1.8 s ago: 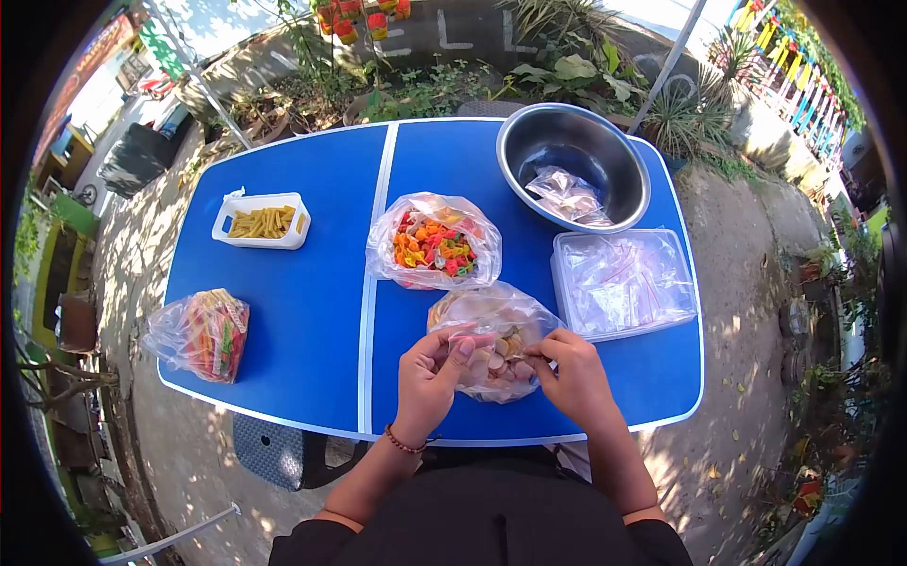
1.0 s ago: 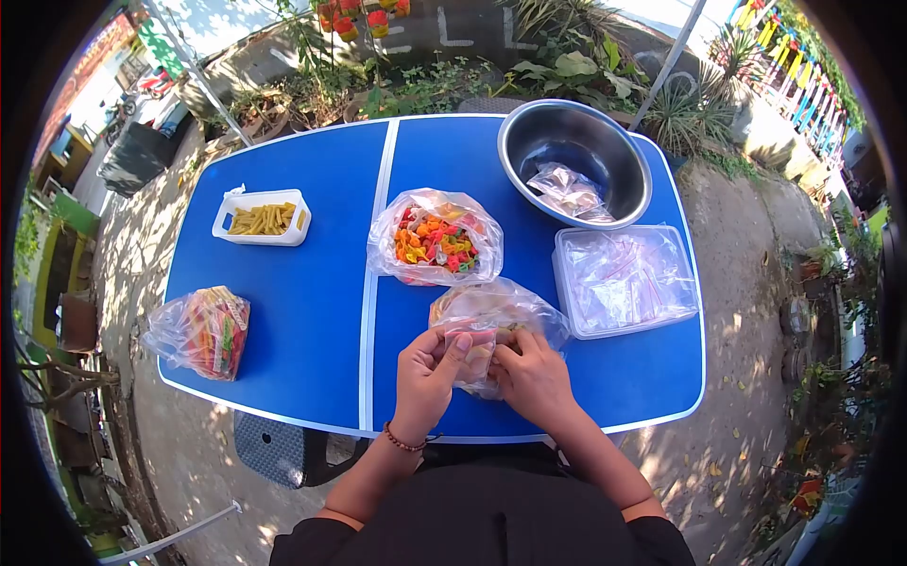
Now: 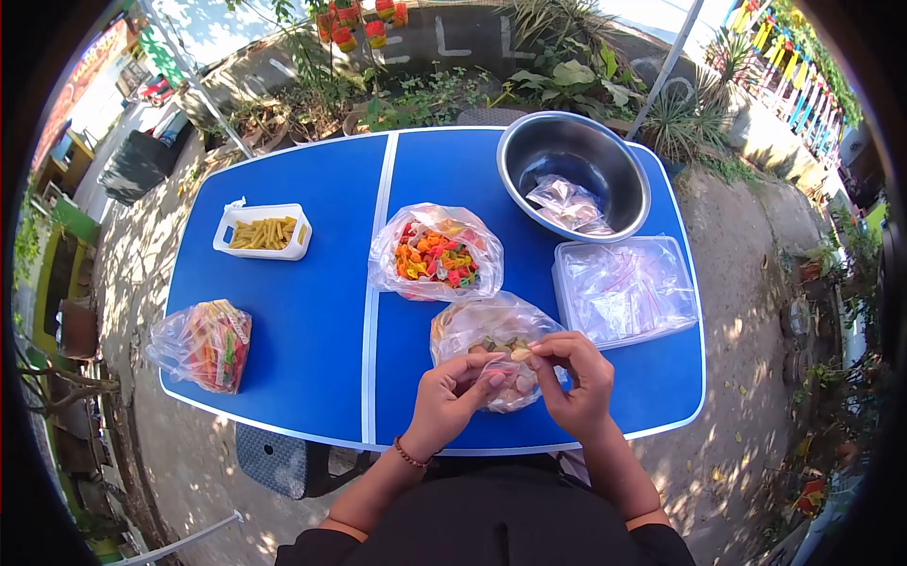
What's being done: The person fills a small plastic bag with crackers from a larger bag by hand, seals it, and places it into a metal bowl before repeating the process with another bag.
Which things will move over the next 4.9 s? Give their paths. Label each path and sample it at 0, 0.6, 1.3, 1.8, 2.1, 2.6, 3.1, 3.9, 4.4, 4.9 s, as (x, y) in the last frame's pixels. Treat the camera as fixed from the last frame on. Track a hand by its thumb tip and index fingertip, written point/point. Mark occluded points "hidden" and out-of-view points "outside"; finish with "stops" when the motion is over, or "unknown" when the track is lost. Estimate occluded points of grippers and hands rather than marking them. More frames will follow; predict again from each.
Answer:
small clear zip bag: (499, 378) (500, 389) (502, 383) (457, 363) (465, 362) (481, 367) (504, 386) (507, 384) (507, 387) (514, 387)
left hand: (497, 377)/(503, 358) (501, 381)/(512, 366) (517, 405)/(520, 360) (466, 359)/(480, 341) (444, 347)/(468, 326) (455, 345)/(486, 334) (509, 385)/(512, 378) (489, 372)/(499, 363) (499, 384)/(496, 373) (516, 391)/(513, 382)
right hand: (533, 358)/(538, 349) (518, 384)/(515, 373) (527, 385)/(524, 369) (540, 356)/(528, 345) (532, 365)/(521, 347) (532, 377)/(529, 366) (534, 363)/(539, 354) (529, 383)/(535, 371) (528, 387)/(528, 380) (532, 391)/(529, 383)

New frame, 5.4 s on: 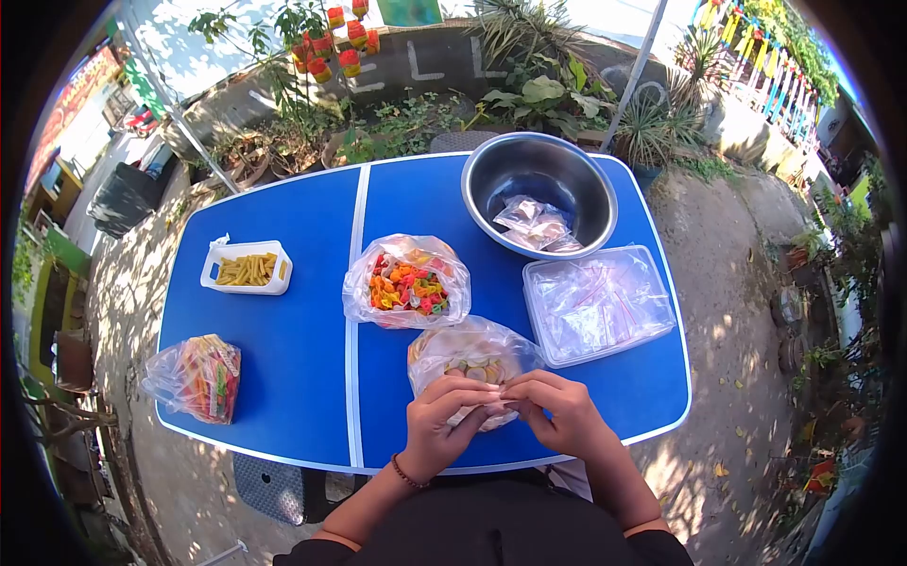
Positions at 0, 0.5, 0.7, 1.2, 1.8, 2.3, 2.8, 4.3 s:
small clear zip bag: (499, 403) (548, 268) (545, 230) stops
small clear zip bag: hidden hidden hidden hidden (599, 306) (504, 335) (470, 389) (464, 406)
left hand: (495, 410)/(494, 394) (501, 385)/(501, 358) (506, 375)/(509, 350) (509, 372)/(512, 350) (508, 406)/(512, 386) (493, 400)/(489, 362) (447, 379)/(458, 360) (471, 395)/(466, 384)
right hand: (517, 404)/(509, 396) (567, 273)/(564, 257) (564, 259)/(560, 232) (569, 332)/(567, 317) (583, 331)/(591, 316) (547, 351)/(541, 341) (522, 390)/(506, 379) (485, 383)/(476, 369)

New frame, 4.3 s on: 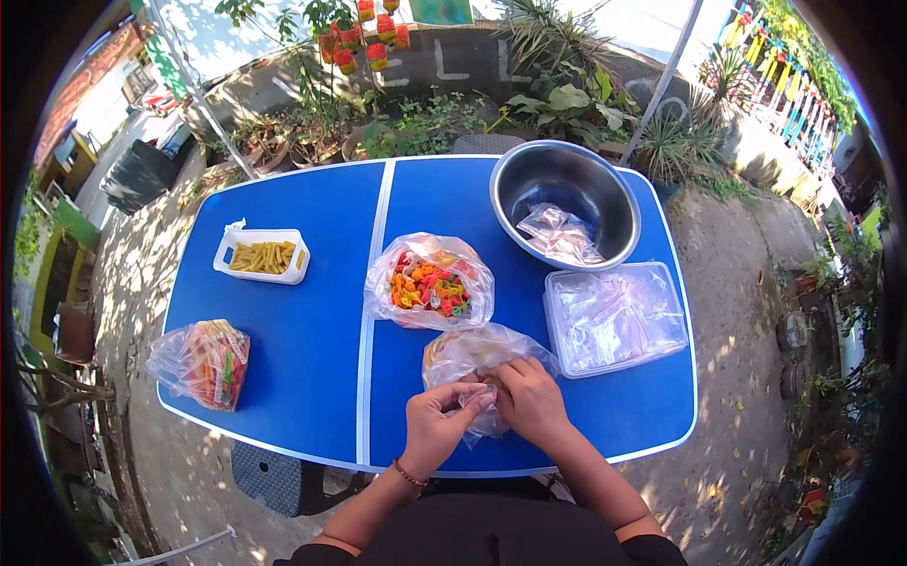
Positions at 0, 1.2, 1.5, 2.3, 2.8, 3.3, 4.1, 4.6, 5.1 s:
small clear zip bag: (479, 410) (499, 400) (480, 403) (495, 409) (503, 412) (501, 400) (499, 393) (477, 393) (484, 404)
round pale cracker: hidden hidden hidden (518, 377) (506, 396) hidden hidden hidden hidden
left hand: (487, 400)/(482, 388) (502, 418)/(507, 381) (480, 395)/(490, 378) (495, 404)/(497, 393) (506, 410)/(506, 397) (508, 423)/(518, 391) (487, 394)/(503, 373) (456, 373)/(480, 365) (482, 391)/(493, 389)
right hand: (500, 389)/(492, 374) (525, 387)/(521, 381) (528, 385)/(527, 369) (523, 384)/(528, 370) (518, 400)/(522, 394) (525, 394)/(521, 383) (527, 385)/(526, 368) (523, 395)/(517, 384) (529, 384)/(529, 376)

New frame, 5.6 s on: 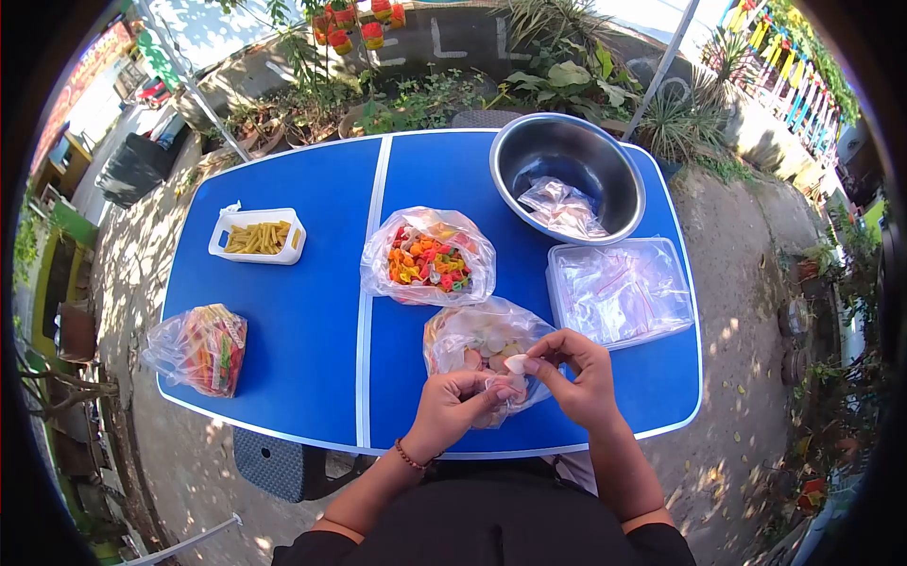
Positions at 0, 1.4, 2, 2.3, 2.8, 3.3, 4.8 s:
small clear zip bag: (495, 396) (465, 371) (473, 372) (484, 382) (500, 391) (487, 377) (497, 399)
left hand: (505, 390)/(511, 385) (443, 351)/(462, 343) (454, 355)/(477, 347) (484, 372)/(489, 362) (505, 386)/(510, 370) (467, 359)/(489, 354) (494, 385)/(504, 377)
right hand: (526, 369)/(528, 359) (480, 407)/(482, 373) (514, 372)/(510, 363) (526, 355)/(524, 345) (519, 382)/(521, 372) (524, 368)/(517, 355) (516, 393)/(515, 380)

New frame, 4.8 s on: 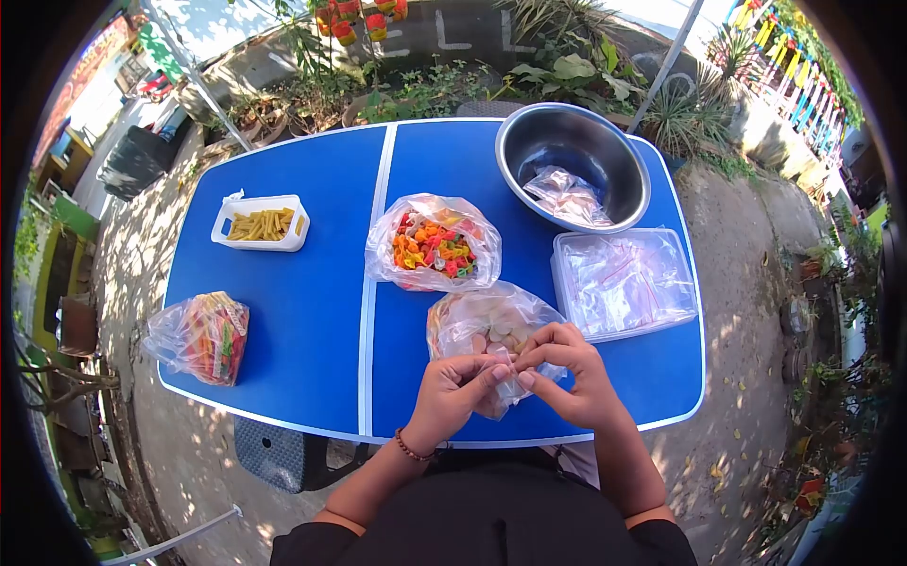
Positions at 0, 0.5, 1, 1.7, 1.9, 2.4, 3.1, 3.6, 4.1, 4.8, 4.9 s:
small clear zip bag: (502, 386) (519, 368) (523, 375) (470, 365) (474, 370) (488, 375) (509, 382) (489, 379) (469, 362) (476, 365) (479, 365)
left hand: (500, 372)/(509, 364) (513, 388)/(517, 364) (514, 387)/(523, 361) (446, 341)/(469, 331) (453, 346)/(473, 333) (487, 368)/(491, 355) (504, 379)/(510, 363) (487, 372)/(494, 366) (455, 350)/(471, 339) (472, 356)/(483, 344) (476, 359)/(487, 345)
right hand: (522, 380)/(521, 367) (549, 348)/(538, 337) (544, 364)/(540, 359) (503, 370)/(503, 356) (502, 373)/(503, 362) (529, 346)/(528, 335) (530, 361)/(514, 356) (499, 338)/(489, 312) (535, 367)/(521, 355) (515, 362)/(512, 351) (511, 362)/(510, 350)

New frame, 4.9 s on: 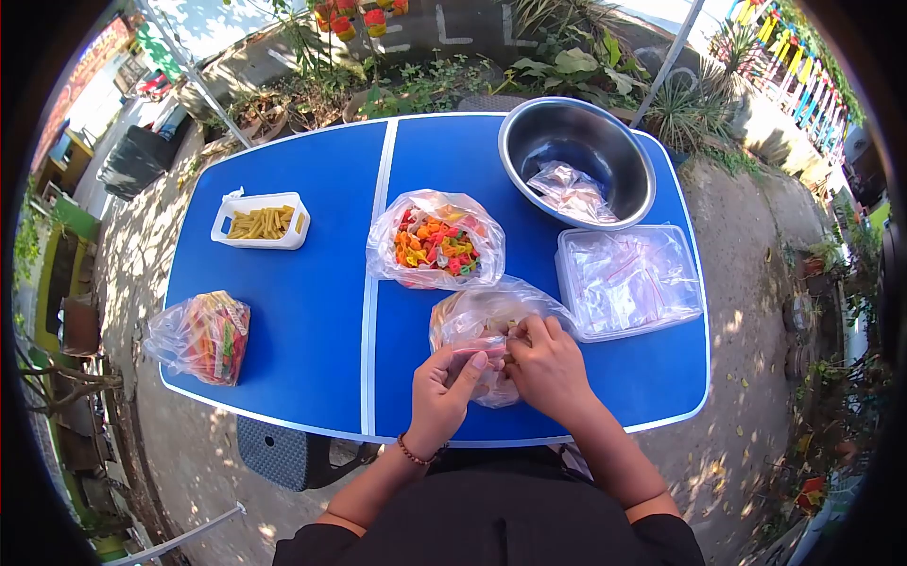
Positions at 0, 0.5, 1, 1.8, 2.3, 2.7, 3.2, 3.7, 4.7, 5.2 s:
small clear zip bag: (483, 365) (508, 379) (509, 387) (481, 358) (509, 379) (500, 379) (479, 358) (503, 374) (505, 381) (512, 376)
left hand: (480, 358)/(491, 344) (505, 374)/(508, 361) (508, 377)/(523, 377) (466, 343)/(483, 331) (507, 375)/(507, 355) (491, 355)/(516, 355) (455, 337)/(481, 329) (498, 369)/(508, 354) (502, 372)/(511, 353) (494, 369)/(497, 362)
right hand: (515, 360)/(514, 348) (531, 362)/(531, 345) (527, 376)/(517, 370) (535, 355)/(535, 347) (533, 362)/(535, 358) (521, 373)/(511, 360) (524, 369)/(518, 356) (540, 346)/(538, 336) (526, 371)/(527, 349) (536, 370)/(541, 363)

